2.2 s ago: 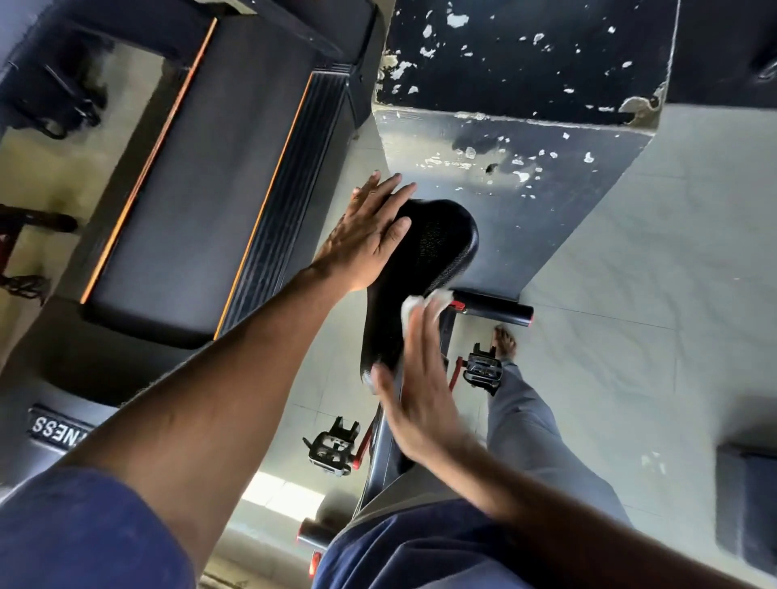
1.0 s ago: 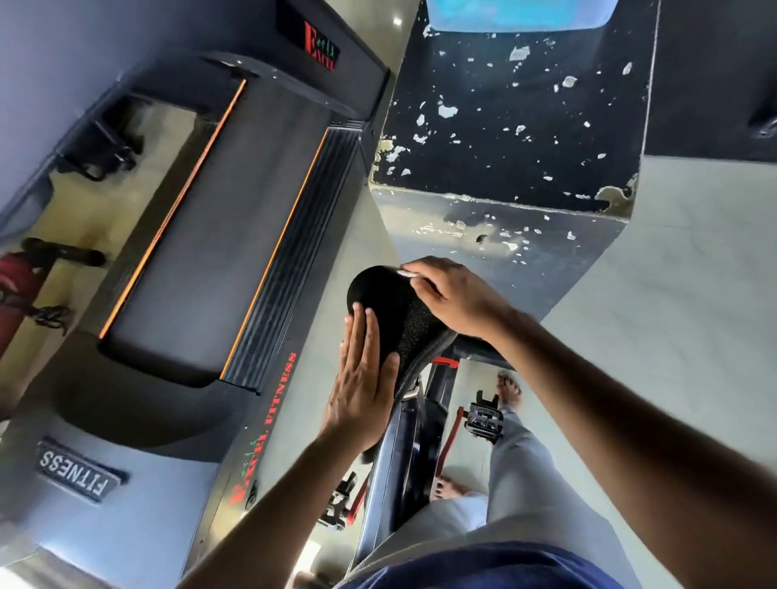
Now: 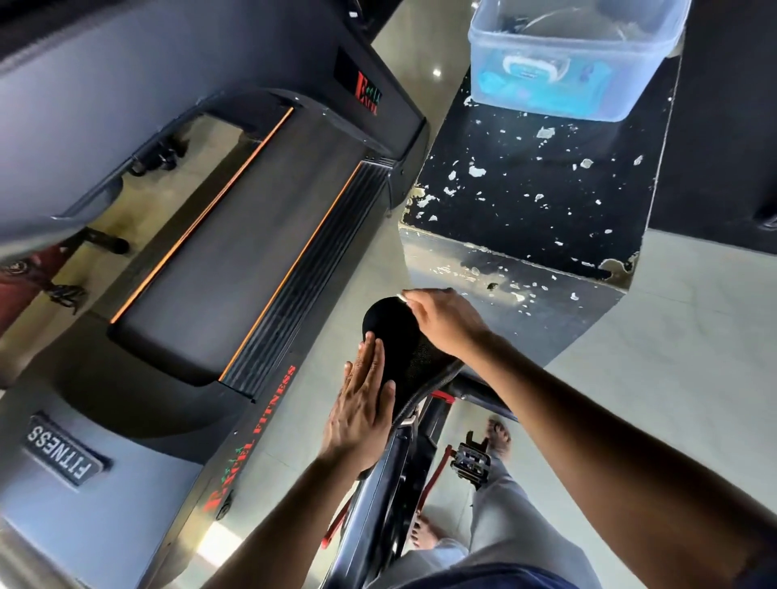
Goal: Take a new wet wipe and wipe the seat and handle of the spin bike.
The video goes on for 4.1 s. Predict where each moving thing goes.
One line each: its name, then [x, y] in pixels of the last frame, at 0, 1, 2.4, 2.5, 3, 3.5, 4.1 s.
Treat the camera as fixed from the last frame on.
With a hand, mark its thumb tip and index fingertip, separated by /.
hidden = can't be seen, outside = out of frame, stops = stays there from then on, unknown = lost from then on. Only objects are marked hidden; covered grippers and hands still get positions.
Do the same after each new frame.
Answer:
white wet wipe: [404, 296] [459, 362] [397, 350] [374, 376] [416, 318] [412, 567] outside
left hand: [389, 378]/[374, 339] [389, 384]/[374, 337] [383, 419]/[334, 403] [397, 439]/[340, 423] [462, 528]/[384, 508] outside unknown
right hand: [414, 301]/[411, 299] [459, 373]/[456, 363] [429, 384]/[395, 384] [406, 410]/[377, 409] [430, 308]/[425, 319] [411, 567]/outside outside

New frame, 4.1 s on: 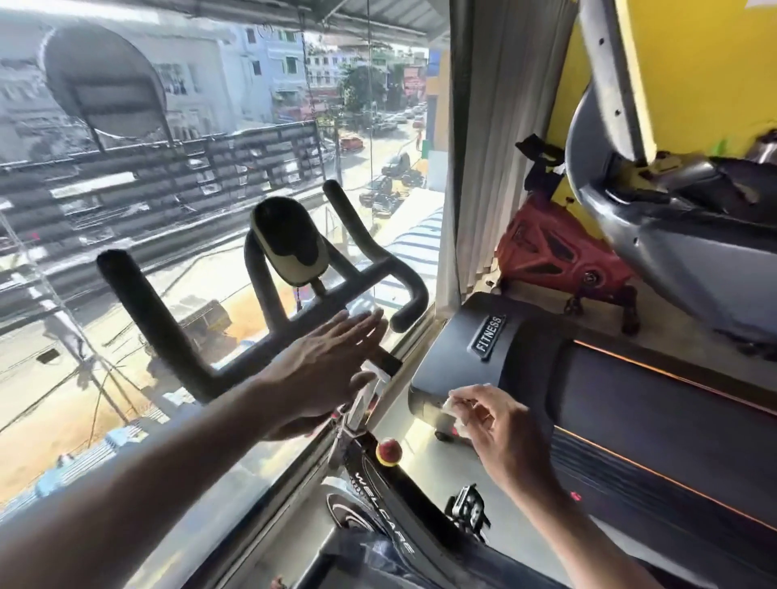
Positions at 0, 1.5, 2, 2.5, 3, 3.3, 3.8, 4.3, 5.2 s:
white wet wipe: [456, 414] [413, 282] [404, 279] [412, 298] [397, 269] [406, 294] [398, 314] [406, 295] [413, 266]
left hand: [378, 363]/[385, 307] [380, 280]/[366, 256] [383, 276]/[383, 247] [377, 274]/[382, 246] [372, 284]/[379, 253] [370, 279]/[382, 250] [369, 280]/[382, 250] [368, 281]/[382, 248] [376, 289]/[375, 246]
right hand: [453, 400]/[449, 397] [416, 285]/[412, 289] [406, 281]/[407, 284] [411, 295]/[407, 299] [400, 266]/[401, 264] [413, 286]/[403, 287] [408, 316]/[393, 311] [417, 271]/[398, 283] [414, 273]/[406, 263]

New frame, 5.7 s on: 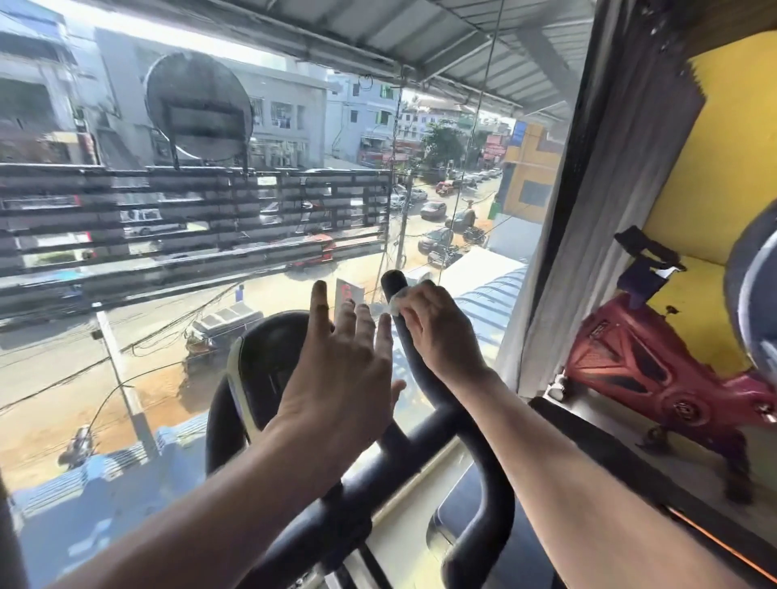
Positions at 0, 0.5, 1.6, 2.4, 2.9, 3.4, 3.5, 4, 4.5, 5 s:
white wet wipe: [398, 302] [406, 329] [411, 347] [435, 396] [425, 345] [416, 296] [418, 308] [487, 426] [393, 269] [385, 281]
left hand: [409, 370]/[391, 298] [410, 377]/[392, 300] [360, 405]/[345, 344] [355, 402]/[341, 345] [352, 402]/[337, 348] [353, 400]/[337, 347] [354, 402]/[338, 348] [354, 402]/[338, 349] [356, 401]/[341, 347] [353, 396]/[340, 343]
right hand: [402, 307]/[397, 307] [412, 329]/[405, 326] [413, 356]/[408, 354] [441, 400]/[439, 407] [409, 276]/[400, 282] [412, 297]/[406, 307] [420, 324]/[414, 330] [486, 427]/[477, 424] [403, 272]/[390, 277] [407, 300]/[402, 314]

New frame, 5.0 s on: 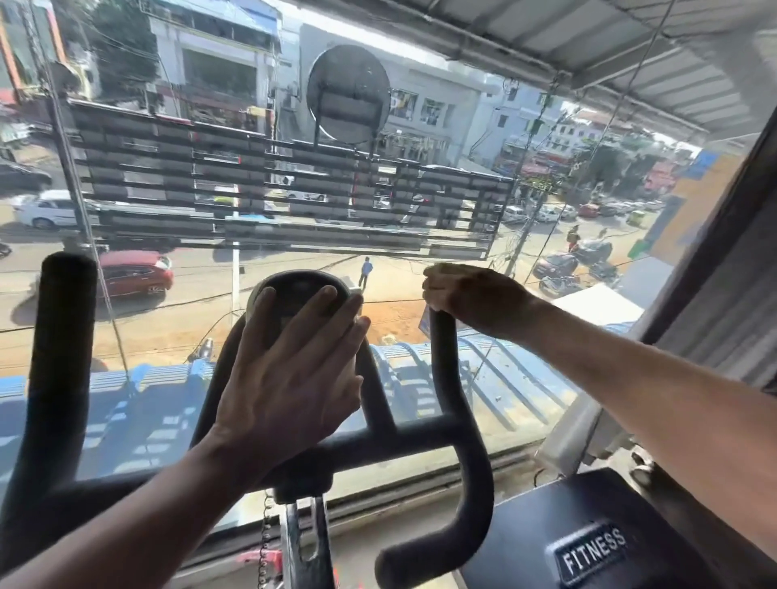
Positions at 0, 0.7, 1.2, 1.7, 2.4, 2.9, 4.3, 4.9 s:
white wet wipe: [430, 277] [436, 384] [424, 276] [427, 373] [425, 326] [441, 397] [396, 454] [355, 439]
left hand: [348, 366]/[351, 315] [351, 370]/[353, 316] [347, 367]/[347, 320] [350, 367]/[349, 318] [348, 365]/[347, 318] [305, 424]/[307, 352] [295, 427]/[305, 357] [294, 427]/[304, 359]
right hand: [447, 301]/[439, 313] [450, 407]/[445, 419] [441, 282]/[424, 273] [460, 333]/[421, 355] [454, 298]/[422, 326] [454, 404]/[440, 394] [391, 448]/[389, 427] [361, 451]/[354, 436]

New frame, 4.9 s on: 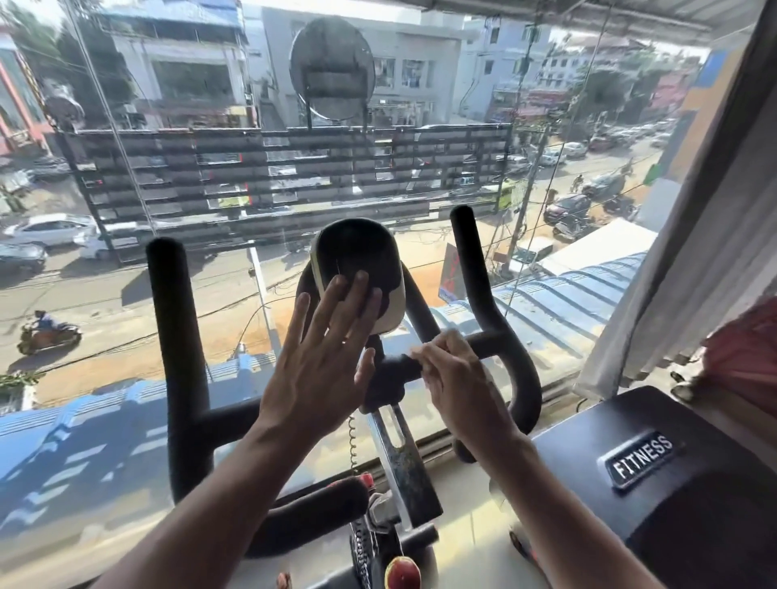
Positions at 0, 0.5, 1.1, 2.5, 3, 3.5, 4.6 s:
white wet wipe: [416, 353] [448, 343] [492, 356] [564, 373] [507, 377] [431, 382] [416, 340]
left hand: [367, 346]/[365, 289] [367, 351]/[363, 294] [364, 351]/[362, 294] [361, 354]/[359, 297] [360, 352]/[359, 297] [358, 352]/[358, 298] [348, 357]/[324, 296]
right hand: [423, 361]/[415, 351] [449, 345]/[448, 336] [487, 353]/[489, 335] [561, 369]/[572, 365] unknown

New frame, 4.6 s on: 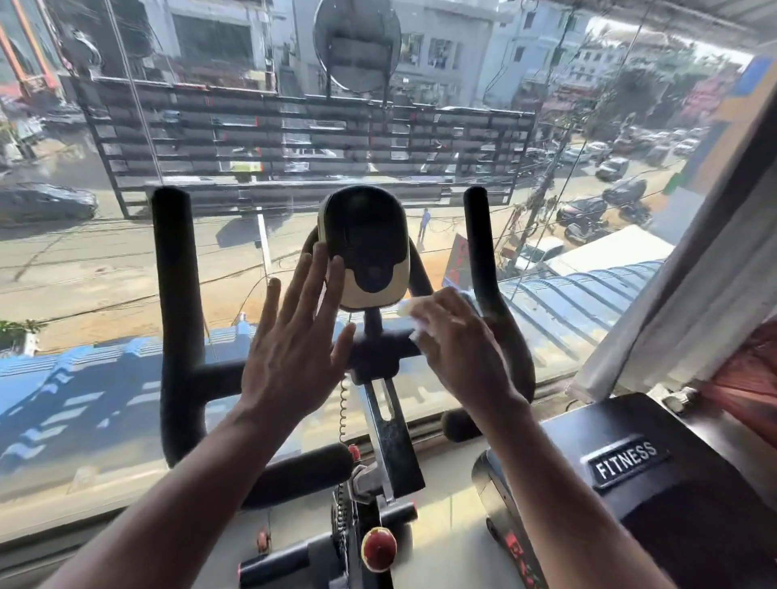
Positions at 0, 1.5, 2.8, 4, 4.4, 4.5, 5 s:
white wet wipe: [415, 316] hidden [433, 330] [322, 341] [325, 341] [307, 349] [204, 363]
left hand: [346, 325]/[327, 261] [338, 334]/[325, 265] [297, 399]/[272, 328] [218, 315]/[243, 255] [202, 314]/[239, 276] [201, 313]/[238, 275] [192, 298]/[225, 252]
right hand: [426, 325]/[420, 314] [396, 225]/[388, 222] [431, 321]/[426, 312] [334, 346]/[329, 339] [329, 342]/[332, 336] [316, 353]/[312, 342] [211, 369]/[211, 366]

